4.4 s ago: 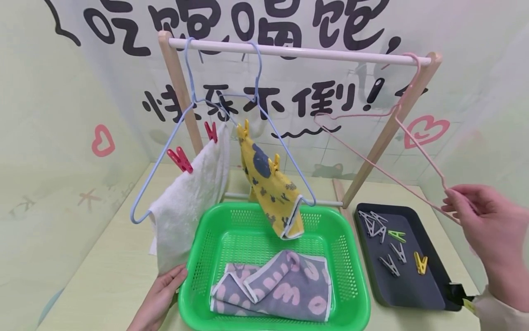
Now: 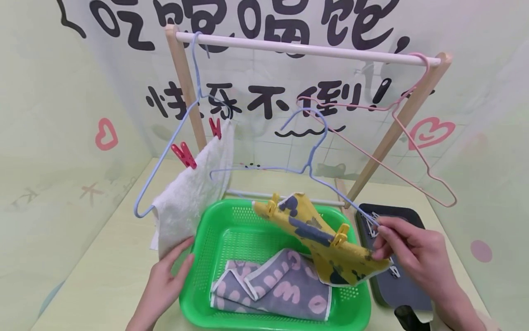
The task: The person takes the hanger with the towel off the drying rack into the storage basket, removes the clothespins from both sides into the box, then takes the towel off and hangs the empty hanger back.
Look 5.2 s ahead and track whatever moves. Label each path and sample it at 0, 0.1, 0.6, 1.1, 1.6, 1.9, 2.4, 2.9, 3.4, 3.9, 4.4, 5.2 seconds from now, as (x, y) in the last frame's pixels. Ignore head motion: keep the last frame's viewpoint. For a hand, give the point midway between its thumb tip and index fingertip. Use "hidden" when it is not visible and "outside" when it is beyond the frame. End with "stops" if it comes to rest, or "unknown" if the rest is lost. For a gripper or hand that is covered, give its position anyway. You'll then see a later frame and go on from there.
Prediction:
blue wire hanger: (302, 188) (299, 195) (287, 231) (288, 225) (286, 225) (282, 227) (278, 222) (277, 216) (277, 215) (276, 215) (276, 215) hidden
yellow and blue patterned towel: (320, 241) (318, 242) (309, 259) (308, 260) (310, 263) (307, 266) (303, 261) (303, 256) (302, 255) (303, 254) (303, 255) hidden
yellow clothespin: (340, 237) (340, 242) (340, 270) (338, 263) (335, 258) (329, 258) (325, 245) (322, 237) (321, 232) (350, 216) (382, 243) (377, 257)
yellow clothespin: (272, 206) (271, 212) (265, 249) (265, 253) (266, 250) (263, 249) (262, 242) (261, 237) (260, 234) (259, 236) (259, 235) hidden
left hand: (187, 245) (188, 237) (193, 221) (194, 236) (196, 236) (196, 235) (194, 233) (192, 229) stops
right hand: (367, 230) (365, 235) (362, 254) (352, 241) (342, 236) (338, 230) (315, 240) (312, 228) (313, 223) (346, 209) (375, 241) (367, 252)

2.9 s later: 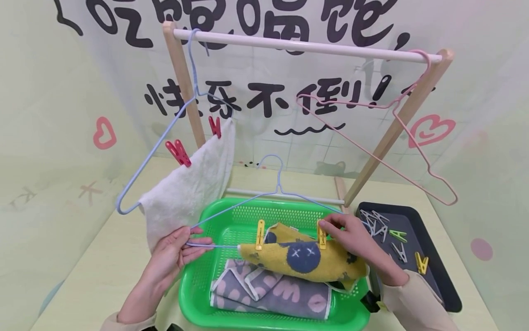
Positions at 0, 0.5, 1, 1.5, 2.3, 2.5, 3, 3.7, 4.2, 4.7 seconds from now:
yellow clothespin: (322, 235) (321, 231) (350, 214) (383, 242) (377, 255) stops
right hand: (312, 227) (312, 222) (346, 207) (375, 240) (367, 250) (367, 250) (373, 246) (340, 220) (291, 219) (256, 223)

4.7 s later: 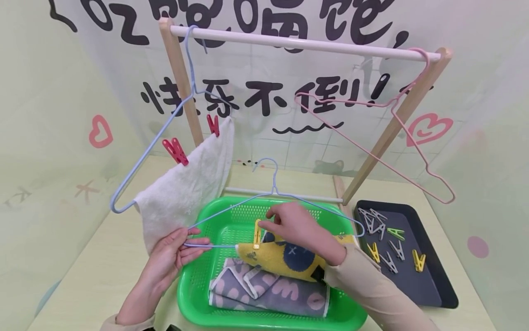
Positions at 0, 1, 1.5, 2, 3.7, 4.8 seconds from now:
yellow clothespin: (257, 234) (257, 238) (271, 223) (310, 216) (388, 273) (388, 284)
right hand: (254, 222) (248, 228) (262, 220) (298, 214) (375, 264) (375, 275)

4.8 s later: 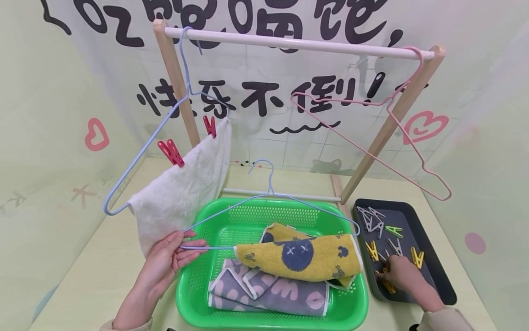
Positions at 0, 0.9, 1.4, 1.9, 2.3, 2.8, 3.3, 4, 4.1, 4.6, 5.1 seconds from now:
blue wire hanger: (270, 215) (269, 213) (270, 212) (269, 213) (268, 209) (261, 204) (259, 203) (264, 205) (264, 205) (265, 208) (265, 210)
left hand: (184, 232) (183, 233) (183, 232) (183, 232) (184, 232) (176, 228) (173, 228) (176, 229) stops
right hand: (374, 274) (341, 241) (341, 243) (337, 249) (327, 253) (325, 271) (321, 254) (322, 229) (322, 232) (316, 256) (317, 263)

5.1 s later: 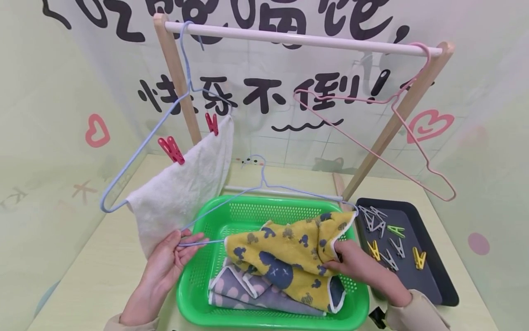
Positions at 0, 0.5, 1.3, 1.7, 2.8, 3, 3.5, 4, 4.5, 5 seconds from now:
blue wire hanger: (266, 209) (266, 206) (256, 197) (259, 203) (260, 203) (263, 208) (275, 222) (291, 214) (344, 153) (372, 116)
yellow and blue patterned towel: (292, 257) (296, 255) (285, 248) (283, 253) (282, 268) stops
left hand: (179, 229) (177, 228) (170, 225) (172, 226) (173, 226) (174, 227) (182, 231) (187, 230) (173, 237) (184, 241)
right hand: (318, 263) (322, 269) (320, 256) (321, 225) (321, 266) (343, 231) (346, 229) (361, 223) (422, 198) (438, 167)

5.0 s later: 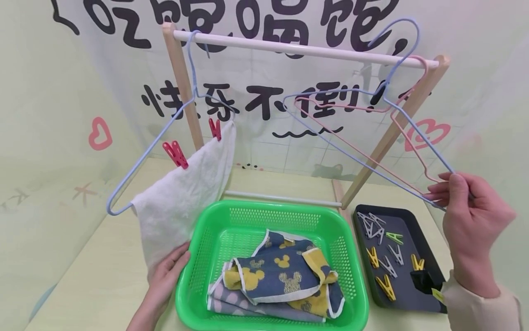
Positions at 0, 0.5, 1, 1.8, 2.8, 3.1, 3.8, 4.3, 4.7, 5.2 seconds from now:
blue wire hanger: (372, 124) (370, 125) (355, 135) (348, 132) stops
blue wire hanger: (184, 126) (184, 126) (184, 126) (184, 126) (184, 113) (186, 110) (231, 113) (290, 89) (356, 88) hidden
white towel: (184, 195) (184, 195) (184, 195) (184, 195) (180, 203) (181, 204) (205, 215) (271, 188) (323, 183) hidden
red clothespin: (175, 154) (175, 154) (175, 154) (175, 154) (176, 158) (183, 161) (226, 147) (312, 130) (381, 137) hidden
red clothespin: (216, 130) (216, 130) (216, 130) (216, 130) hidden hidden (208, 110) (243, 101) (284, 113) hidden
right hand: (436, 175) (429, 173) (410, 180) (359, 168) (159, 125) (158, 121) (226, 113) (325, 95) (409, 79) unknown

